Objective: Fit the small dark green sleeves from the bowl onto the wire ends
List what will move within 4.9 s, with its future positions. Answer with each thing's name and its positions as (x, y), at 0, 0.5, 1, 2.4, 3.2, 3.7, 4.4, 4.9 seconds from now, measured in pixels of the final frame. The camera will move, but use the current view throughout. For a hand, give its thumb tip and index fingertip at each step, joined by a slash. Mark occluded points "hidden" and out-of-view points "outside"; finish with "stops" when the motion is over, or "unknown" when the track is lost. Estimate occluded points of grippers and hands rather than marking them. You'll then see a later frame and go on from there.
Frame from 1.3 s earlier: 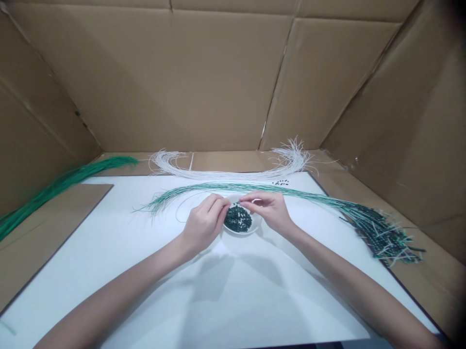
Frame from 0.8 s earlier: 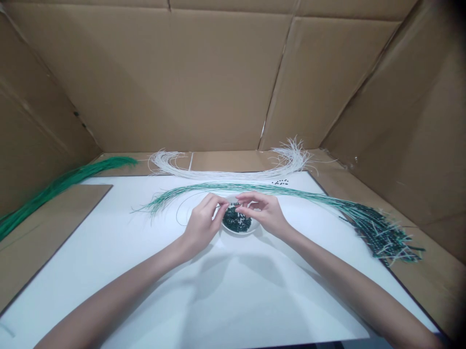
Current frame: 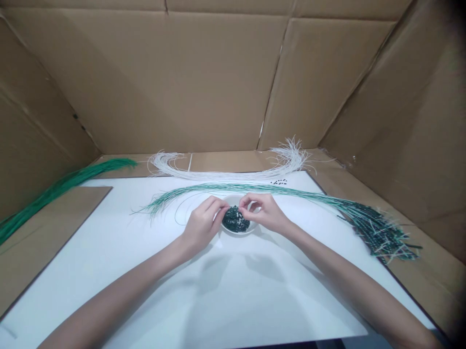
single thin green wire: (175, 210) (174, 210) (176, 207) (184, 210) stops
left hand: (225, 211)/(229, 211) (235, 208)/(236, 211) (226, 204)/(226, 207) (242, 210)/(242, 214) (235, 210)/(239, 215) (230, 210)/(230, 218) (230, 215)/(235, 219) (231, 210)/(233, 210)
right hand: (242, 211)/(240, 212) (241, 210)/(239, 213) (253, 204)/(251, 204) (253, 203)/(249, 198) (260, 197)/(260, 196) (261, 199)/(260, 197) (240, 212)/(236, 212) (244, 211)/(242, 211)

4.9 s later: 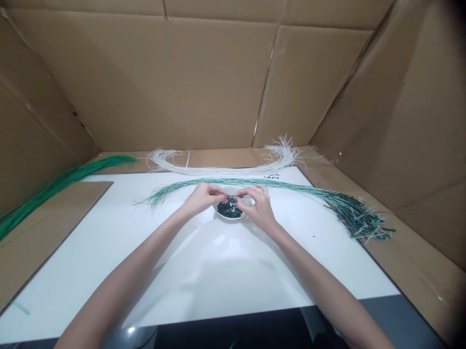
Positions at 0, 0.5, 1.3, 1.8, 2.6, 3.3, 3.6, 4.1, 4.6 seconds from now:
left hand: (226, 198)/(229, 199) (228, 200)/(232, 199) (225, 197)/(230, 194) (226, 199)/(229, 198) (220, 190)/(220, 193) (234, 200)/(235, 205) (235, 201)/(237, 206) (233, 194)/(235, 199) (230, 187)/(236, 192)
right hand: (238, 199)/(236, 199) (233, 200)/(231, 196) (239, 197)/(236, 198) (238, 199)/(235, 201) (249, 193)/(249, 192) (241, 200)/(240, 202) (242, 199)/(240, 200) (240, 201)/(236, 192) (233, 214)/(228, 189)

